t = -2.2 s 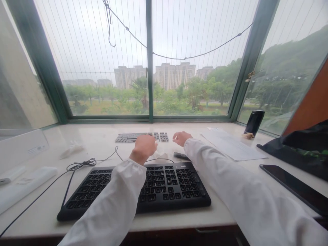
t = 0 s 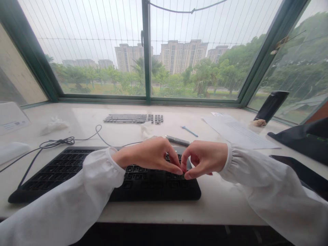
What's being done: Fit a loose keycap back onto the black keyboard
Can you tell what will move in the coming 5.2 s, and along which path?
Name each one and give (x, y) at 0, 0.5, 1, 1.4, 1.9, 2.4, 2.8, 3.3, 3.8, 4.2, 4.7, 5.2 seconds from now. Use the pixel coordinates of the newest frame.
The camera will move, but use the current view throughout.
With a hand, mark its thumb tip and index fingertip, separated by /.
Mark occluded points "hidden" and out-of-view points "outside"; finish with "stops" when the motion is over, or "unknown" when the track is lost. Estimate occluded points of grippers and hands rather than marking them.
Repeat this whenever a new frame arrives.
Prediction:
black keycap: (183, 173) (184, 179) (184, 181) (186, 182) (187, 183) (186, 182) hidden hidden hidden hidden hidden (192, 186)
left hand: (182, 175)/(182, 174) (182, 188)/(187, 184) (183, 188)/(188, 184) (187, 187)/(187, 181) (191, 188)/(185, 182) (189, 189)/(186, 183) (190, 189)/(185, 184) (189, 189)/(184, 182) (189, 189)/(184, 182) (192, 190)/(185, 184) (192, 191)/(189, 177) (189, 187)/(195, 187)
right hand: (188, 179)/(186, 175) (189, 184)/(186, 179) (189, 186)/(186, 179) (192, 186)/(188, 180) (190, 188)/(187, 180) (188, 183)/(186, 179) (187, 186)/(191, 175) (186, 190)/(192, 177) (186, 188)/(192, 175) (189, 191)/(190, 175) (190, 189)/(187, 179) (191, 139)/(188, 143)

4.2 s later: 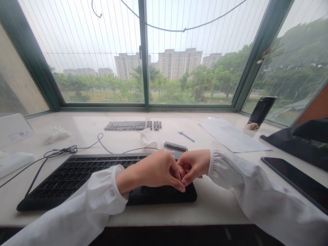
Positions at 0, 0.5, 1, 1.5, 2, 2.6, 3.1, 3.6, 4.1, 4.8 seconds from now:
left hand: (188, 192)/(182, 187) (188, 194)/(185, 181) (185, 190)/(191, 190) (183, 187)/(189, 190) (182, 187)/(189, 193) (183, 187)/(189, 194) (181, 186)/(187, 188) (183, 187)/(189, 190) (180, 184)/(189, 191) (185, 200)/(187, 189)
right hand: (185, 193)/(186, 178) (186, 191)/(184, 182) (186, 144)/(185, 149) (196, 126)/(196, 132) (194, 131)/(194, 135) (194, 130)/(195, 135) (193, 131)/(195, 135) (193, 132)/(195, 136) stops

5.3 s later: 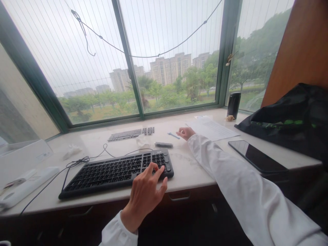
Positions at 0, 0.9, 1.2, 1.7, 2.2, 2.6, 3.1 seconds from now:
left hand: (164, 177)/(164, 167) (164, 181)/(168, 168) (164, 181)/(168, 168) (164, 167)/(165, 156) (151, 129)/(151, 130) (153, 131)/(153, 130) (156, 130)/(155, 129)

